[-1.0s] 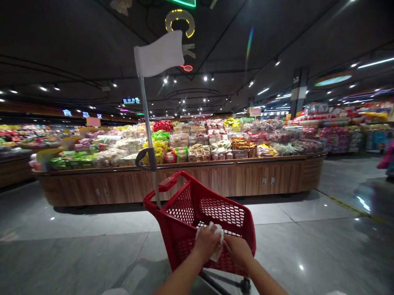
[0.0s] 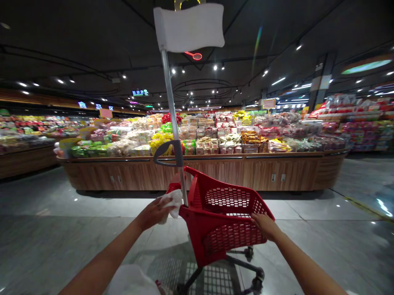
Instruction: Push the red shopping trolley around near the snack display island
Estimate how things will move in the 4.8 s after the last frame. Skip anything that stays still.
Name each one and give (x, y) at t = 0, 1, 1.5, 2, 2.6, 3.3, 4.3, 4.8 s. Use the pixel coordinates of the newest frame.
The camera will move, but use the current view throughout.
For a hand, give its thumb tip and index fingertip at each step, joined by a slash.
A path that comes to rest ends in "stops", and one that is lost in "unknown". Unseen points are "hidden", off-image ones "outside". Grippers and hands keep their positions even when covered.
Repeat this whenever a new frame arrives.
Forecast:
red shopping trolley with white flag: (222, 217) (240, 201) (244, 201) (240, 203) (226, 203) (226, 205) (228, 198) (225, 210)
white wiping cloth: (172, 203) (203, 183) (215, 191) (203, 190) (202, 193) (215, 197) (231, 207) (211, 210)
left hand: (166, 209)/(176, 207) (204, 184)/(209, 180) (218, 194)/(223, 188) (209, 185)/(212, 186) (208, 185)/(208, 189) (220, 185)/(217, 193) (233, 202)/(236, 203) (213, 205)/(217, 203)
right hand: (252, 218)/(252, 222) (230, 208)/(228, 212) (230, 200)/(234, 193) (238, 205)/(237, 196) (232, 204)/(230, 193) (234, 204)/(231, 195) (237, 203)/(241, 208) (256, 214)/(261, 226)

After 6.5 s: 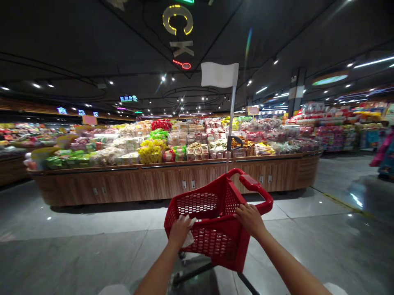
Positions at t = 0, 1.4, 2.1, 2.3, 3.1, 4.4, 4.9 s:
red shopping trolley with white flag: (208, 223) (231, 214) (232, 214) (235, 215) (216, 215) (193, 221) (200, 217)
white wiping cloth: (188, 233) hidden (218, 244) (218, 243) (216, 242) (188, 228) (182, 227)
right hand: (234, 212)/(237, 214) (223, 228)/(228, 240) (232, 250)/(234, 253) (242, 255)/(247, 257) (235, 260)/(226, 247) (220, 237)/(222, 239) (205, 249)/(205, 248)

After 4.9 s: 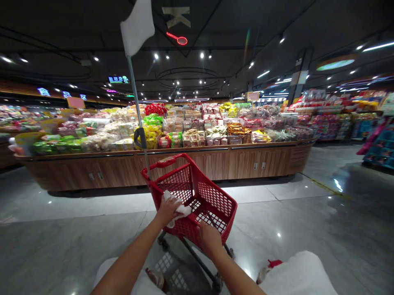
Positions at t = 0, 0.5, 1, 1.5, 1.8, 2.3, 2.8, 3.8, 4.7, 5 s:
red shopping trolley with white flag: (195, 201) (193, 202) (186, 202) (186, 198) (186, 199) (188, 200) (192, 195) (193, 195) (196, 195) (200, 196)
white wiping cloth: (177, 210) (192, 223) (190, 231) (188, 226) (192, 231) (195, 230) (194, 223) (205, 223) (190, 231) (199, 229)
left hand: (182, 211)/(182, 205) (196, 225)/(199, 227) (209, 222)/(208, 213) (197, 228)/(197, 219) (189, 235)/(190, 227) (203, 228)/(205, 224) (201, 223)/(203, 218) (212, 219)/(212, 210) (193, 230)/(196, 224) (201, 232)/(205, 225)
right hand: (199, 228)/(200, 227) (226, 222)/(224, 221) (207, 225)/(203, 219) (203, 221)/(201, 222) (207, 221)/(208, 224) (210, 225)/(206, 224) (193, 185)/(196, 189) (215, 219)/(208, 208) (223, 224)/(214, 216) (219, 220)/(218, 220)

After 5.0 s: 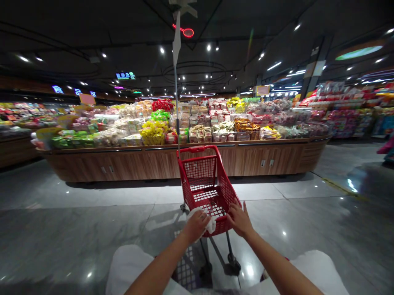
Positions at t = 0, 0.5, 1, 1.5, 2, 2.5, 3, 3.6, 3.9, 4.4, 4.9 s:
red shopping trolley with white flag: (207, 190) (210, 190) (211, 192) (218, 193) (215, 197) (211, 198) (211, 199) (224, 188) (230, 187) (229, 183) (227, 188)
white wiping cloth: (205, 221) (205, 215) (199, 204) (215, 206) (185, 188) (200, 203) (159, 192) (200, 190) (209, 178) (219, 172) (215, 177)
left hand: (207, 225)/(212, 218) (205, 218)/(210, 213) (199, 202)/(204, 198) (213, 206)/(217, 201) (179, 189)/(185, 184) (199, 200)/(203, 197) (152, 197)/(162, 189) (201, 191)/(202, 185) (205, 182)/(209, 174) (222, 178)/(223, 172) (229, 177)/(227, 169)
right hand: (226, 214)/(225, 214) (212, 216)/(210, 209) (219, 215)/(219, 220) (222, 209)/(222, 210) (228, 205)/(231, 212) (218, 204)/(218, 205) (220, 198)/(224, 203) (207, 199)/(202, 185) (225, 197)/(221, 186) (226, 184)/(226, 184) (234, 190)/(234, 187)

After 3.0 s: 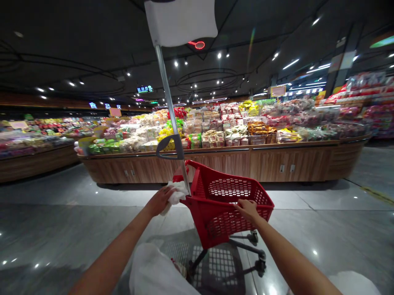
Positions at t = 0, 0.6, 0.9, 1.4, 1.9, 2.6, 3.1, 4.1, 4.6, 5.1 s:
red shopping trolley with white flag: (224, 203) (238, 193) (244, 192) (243, 189) (241, 193) (228, 192) (226, 193) stops
white wiping cloth: (175, 194) (213, 194) (222, 183) (232, 177) (228, 181) (219, 183) (206, 183) (217, 184) (198, 185) (211, 192)
left hand: (169, 198)/(177, 191) (214, 194)/(216, 189) (218, 186)/(222, 179) (236, 183)/(236, 177) (243, 182)/(241, 174) (237, 182)/(233, 184) (218, 184)/(217, 182) (234, 184)/(229, 186) (200, 179)/(197, 183) (213, 187)/(209, 192)
right hand: (234, 203)/(238, 209) (221, 203)/(216, 189) (239, 202)/(234, 190) (239, 189)/(240, 189) (248, 195)/(248, 193) (241, 199)/(240, 194) (239, 198)/(239, 195) (236, 197)/(236, 192) (243, 200)/(243, 196) (241, 195)/(238, 180)

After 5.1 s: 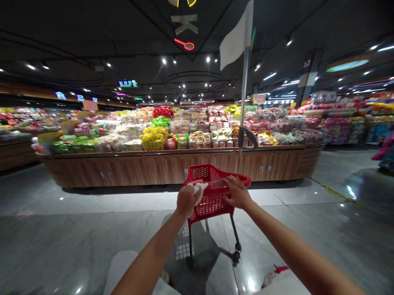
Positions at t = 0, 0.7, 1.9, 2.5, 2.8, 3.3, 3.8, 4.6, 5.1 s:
red shopping trolley with white flag: (211, 192) (204, 193) (203, 198) (202, 200) (202, 200) (200, 200) (201, 201) (201, 200) (198, 202)
white wiping cloth: (197, 193) (202, 192) (218, 202) (227, 200) (202, 203) (224, 198) (205, 203) (212, 203) (220, 205)
left hand: (200, 188)/(195, 193) (203, 185)/(203, 191) (218, 198)/(216, 199) (229, 193)/(224, 197) (204, 196)/(201, 199) (225, 192)/(228, 187) (203, 194)/(204, 186) (217, 204)/(218, 196) (225, 202)/(226, 198)
right hand: (226, 194)/(223, 180) (211, 196)/(217, 198) (235, 192)/(240, 199) (235, 191)/(238, 197) (234, 194)/(238, 200) (236, 192)/(239, 198) (235, 194)/(238, 199) (238, 193)/(241, 199) (241, 191)/(244, 197)

